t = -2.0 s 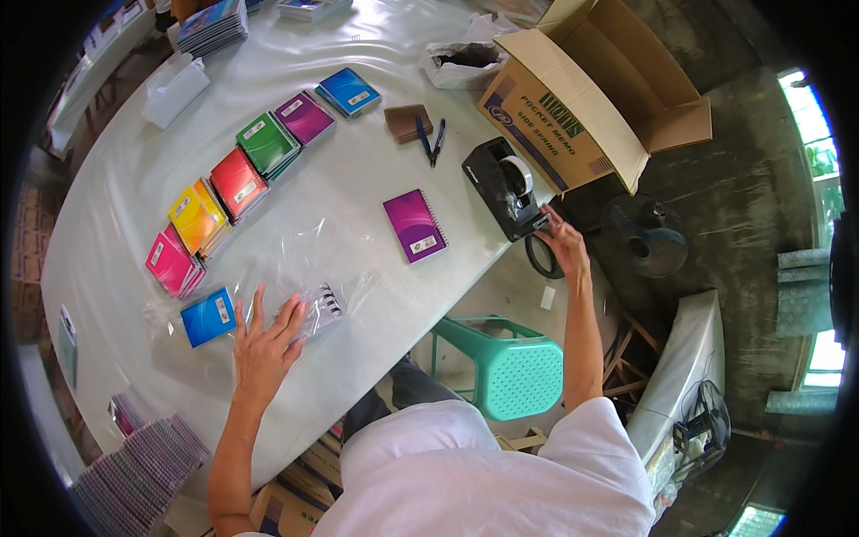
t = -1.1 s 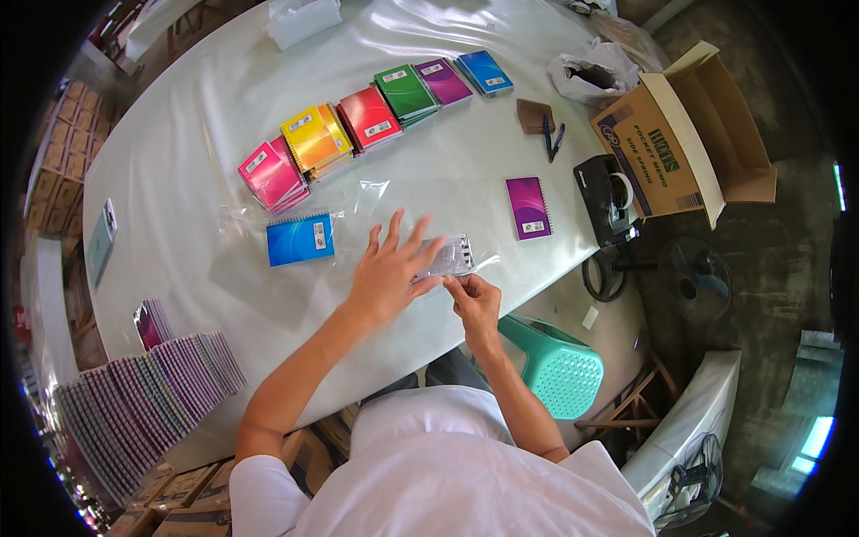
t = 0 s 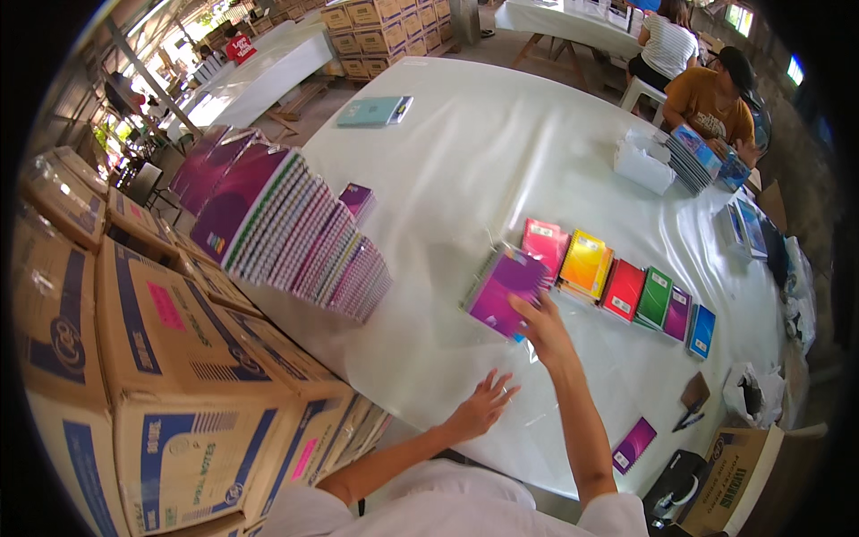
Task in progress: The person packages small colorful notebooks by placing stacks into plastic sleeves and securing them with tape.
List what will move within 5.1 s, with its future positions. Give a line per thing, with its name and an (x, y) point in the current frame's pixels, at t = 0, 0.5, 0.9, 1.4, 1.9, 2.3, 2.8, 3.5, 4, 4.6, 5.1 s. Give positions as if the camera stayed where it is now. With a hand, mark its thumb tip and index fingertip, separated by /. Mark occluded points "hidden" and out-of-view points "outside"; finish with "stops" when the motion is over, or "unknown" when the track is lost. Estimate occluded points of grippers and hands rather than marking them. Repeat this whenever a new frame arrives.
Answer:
plastic-wrapped bundle of notebooks: (506, 290) (354, 196) stops
purple spiral notebook: (634, 444) (634, 444) (634, 444) (634, 444) (634, 444) (631, 446) (635, 446) (635, 446) (618, 453) (611, 446) (602, 452)
purple spiral notebook: (678, 311) (678, 311) (678, 311) (684, 321) (617, 330) (534, 313) (571, 410) (539, 389) (561, 402) (552, 423) (551, 410)
clear plastic wrapping sheet: hidden hidden hidden (587, 326) (535, 328) (549, 298) (569, 359) (559, 391) (552, 402) stops
left hand: (501, 410)/(519, 386) (456, 405)/(472, 393) (483, 360)/(503, 347) (616, 342)/(631, 319) (622, 346)/(612, 324) (538, 317)/(537, 309) (572, 412)/(573, 410) (537, 391)/(532, 393) (556, 402)/(564, 383) (545, 421)/(558, 410) (547, 413)/(550, 406)
right hand: (514, 301)/(519, 285) (350, 194)/(378, 198) (642, 287)/(644, 287) (679, 331)/(690, 338) (617, 357)/(624, 353) (625, 437)/(643, 416) (599, 399)/(614, 383) (602, 392)/(613, 380) (620, 462)/(646, 448) (631, 446)/(651, 441) (647, 335)/(658, 332)

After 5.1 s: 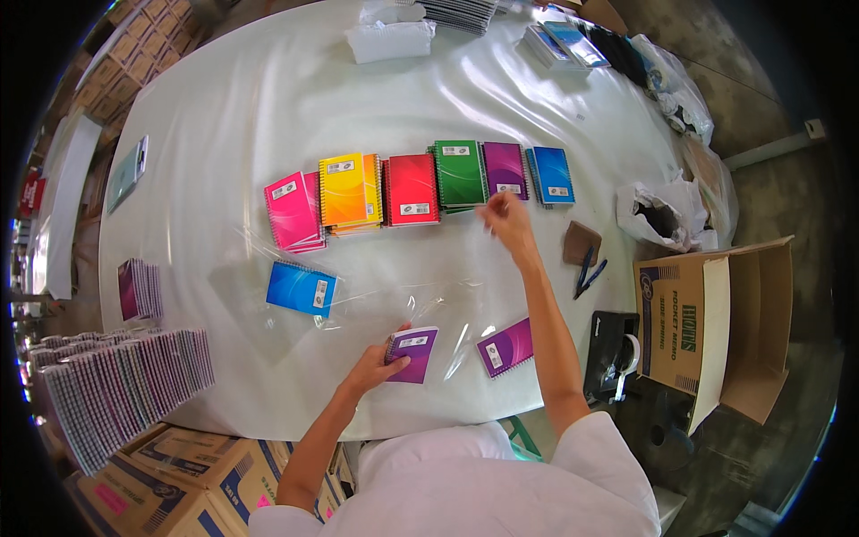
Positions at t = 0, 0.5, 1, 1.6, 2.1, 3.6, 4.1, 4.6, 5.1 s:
purple spiral notebook: (411, 354) (383, 321) (372, 317) (411, 306) hidden hidden hidden hidden hidden
green spiral notebook: (459, 172) (478, 173) (453, 174) (375, 288) hidden hidden hidden hidden hidden
red spiral notebook: (411, 189) (411, 189) (411, 189) (418, 186) (350, 285) (285, 258) hidden hidden hidden
yellow spiral notebook: (342, 189) (342, 189) (342, 189) (342, 189) (339, 187) (342, 310) (395, 293) (395, 303) (386, 306)
pink spiral notebook: (291, 209) (291, 209) (291, 209) (291, 209) (291, 209) (317, 264) (369, 254) (332, 243) hidden
green spiral notebook: hidden hidden hidden (465, 174) (465, 174) (465, 174) (470, 177) (365, 261) (371, 297)
red spiral notebook: hidden hidden hidden hidden (396, 184) (396, 184) (396, 184) (408, 189) (339, 249)
left hand: (408, 360)/(412, 347) (384, 322)/(387, 311) (354, 304)/(372, 300) (372, 286)/(380, 272) (320, 287)/(352, 264) (281, 277)/(318, 258) (357, 268)/(367, 247) (357, 271)/(363, 251) (315, 278)/(352, 251)
right hand: (475, 216)/(488, 205) (490, 184)/(504, 185) (479, 170)/(475, 165) (439, 190)/(452, 185) (335, 213)/(338, 193) (294, 229)/(291, 220) (480, 171)/(492, 172) (426, 202)/(446, 197) (374, 252)/(389, 251)

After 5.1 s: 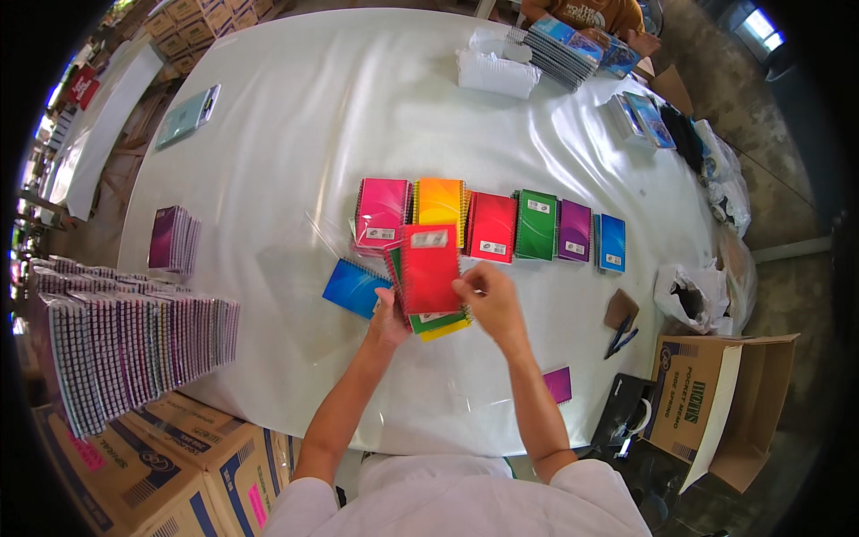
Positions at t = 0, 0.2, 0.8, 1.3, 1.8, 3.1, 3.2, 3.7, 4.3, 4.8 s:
yellow spiral notebook: (447, 330) (422, 329) (400, 321) (394, 339) hidden hidden hidden hidden hidden hidden
green spiral notebook: (438, 320) (424, 310) (400, 310) (399, 328) hidden hidden hidden hidden hidden hidden
red spiral notebook: (431, 268) (393, 267) (347, 305) (342, 246) (460, 276) (447, 283) (449, 283) (473, 318) (484, 289) (494, 283)
yellow spiral notebook: (440, 203) (439, 212) (366, 268) (371, 283) (472, 283) (461, 287) (463, 288) (503, 301) (487, 298) (499, 292)
pink spiral notebook: (381, 212) (381, 212) (381, 212) (399, 227) (466, 336) (460, 337) (461, 337) (504, 340) (487, 339) (496, 347)
blue spiral notebook: (611, 243) (611, 243) (611, 243) (611, 243) (609, 242) (645, 279) (647, 280) (614, 273) stops
left hand: (387, 287)/(424, 269) (382, 291)/(392, 265) (348, 287)/(367, 262) (329, 293)/(371, 278) (427, 323)/(457, 311) (422, 328)/(440, 313) (424, 328)/(441, 313) (453, 321)/(463, 313) (462, 326)/(438, 282) (542, 300)/(566, 259)
right hand: (454, 278)/(468, 281) (458, 218)/(476, 225) (407, 227)/(425, 231) (426, 200)/(422, 195) (599, 221)/(616, 218) (641, 273)/(627, 265) (641, 275)/(627, 267) (513, 326)/(517, 322) (481, 332)/(497, 326) (604, 264)/(618, 269)

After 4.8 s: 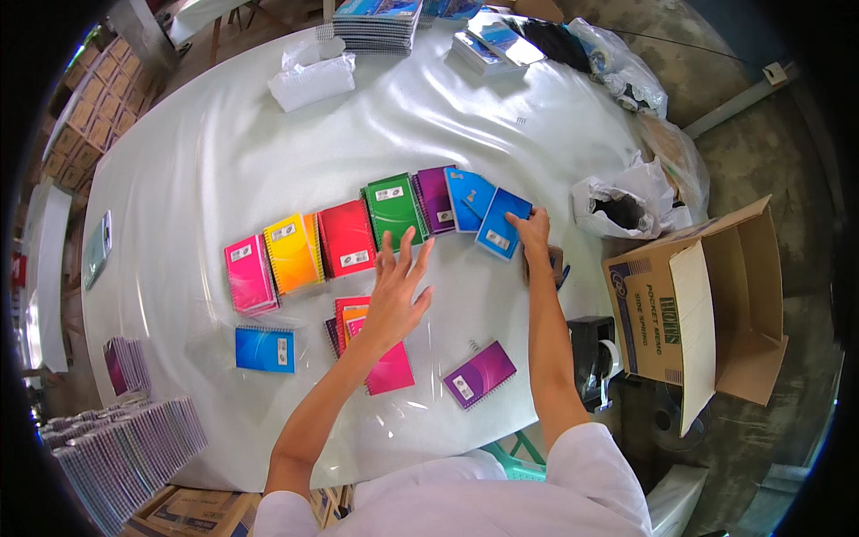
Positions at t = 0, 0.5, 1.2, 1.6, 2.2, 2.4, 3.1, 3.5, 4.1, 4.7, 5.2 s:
yellow spiral notebook: (354, 313) (354, 313) (354, 313) (354, 313) (354, 313) (354, 313) (354, 313) (354, 313) (354, 313) (354, 313) (337, 318)
pink spiral notebook: (385, 362) (385, 362) (385, 362) (385, 362) (385, 362) (385, 362) (385, 362) (385, 362) (385, 362) (385, 362) (341, 338)
blue spiral notebook: (503, 223) (424, 261) (430, 255) (425, 256) (448, 280) (451, 278) (430, 283) (469, 190) (438, 204) stops
blue spiral notebook: (479, 200) (439, 229) (399, 288) (395, 287) (401, 291) (405, 285) (401, 341) (370, 305) (324, 290) (375, 367) (372, 344)
left hand: (412, 292)/(410, 243) (443, 278)/(396, 232) (408, 271)/(402, 244) (401, 274)/(394, 230) (400, 289)/(396, 239) (402, 287)/(393, 236) (408, 309)/(402, 271) (370, 295)/(367, 269) (323, 306)/(321, 279) (319, 357)/(291, 330) (359, 353)/(320, 329)
right hand: (491, 213)/(511, 210) (443, 275)/(443, 265) (425, 233)/(413, 222) (429, 248)/(423, 236) (435, 254)/(424, 256) (434, 257)/(425, 269) (430, 255)/(424, 256) (482, 172)/(479, 178) (379, 251)/(380, 246) (370, 354)/(345, 363) (367, 335)/(380, 329)

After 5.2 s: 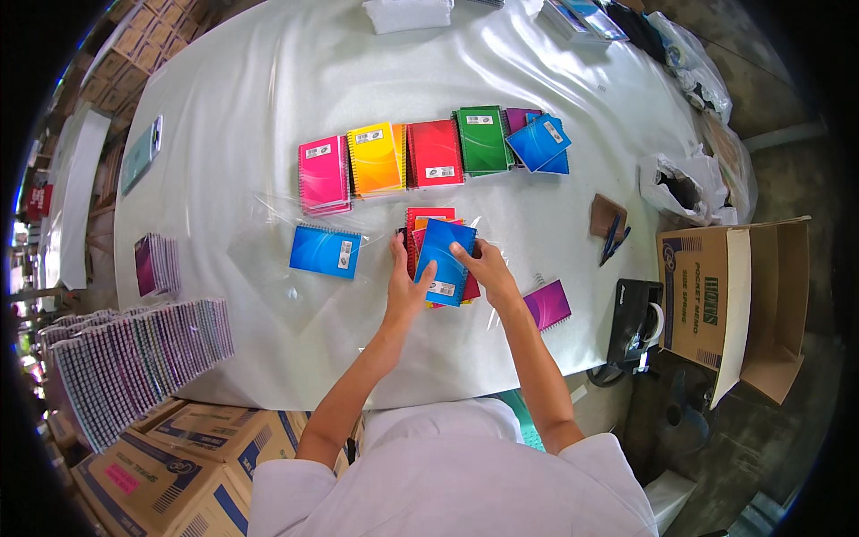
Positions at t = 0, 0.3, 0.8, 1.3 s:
red spiral notebook: (429, 213) (425, 219) (429, 235) hidden
yellow spiral notebook: (423, 223) (427, 229) (438, 248) hidden
pink spiral notebook: (421, 244) (415, 248) (434, 259) hidden
blue spiral notebook: (444, 262) (436, 276) (440, 296) (442, 336)
left hand: (435, 264)/(398, 234) (431, 281)/(400, 235) (429, 302)/(404, 236) (439, 336)/(417, 264)
right hand: (450, 245)/(458, 247) (433, 265)/(458, 246) (435, 294)/(459, 246) (440, 341)/(456, 283)

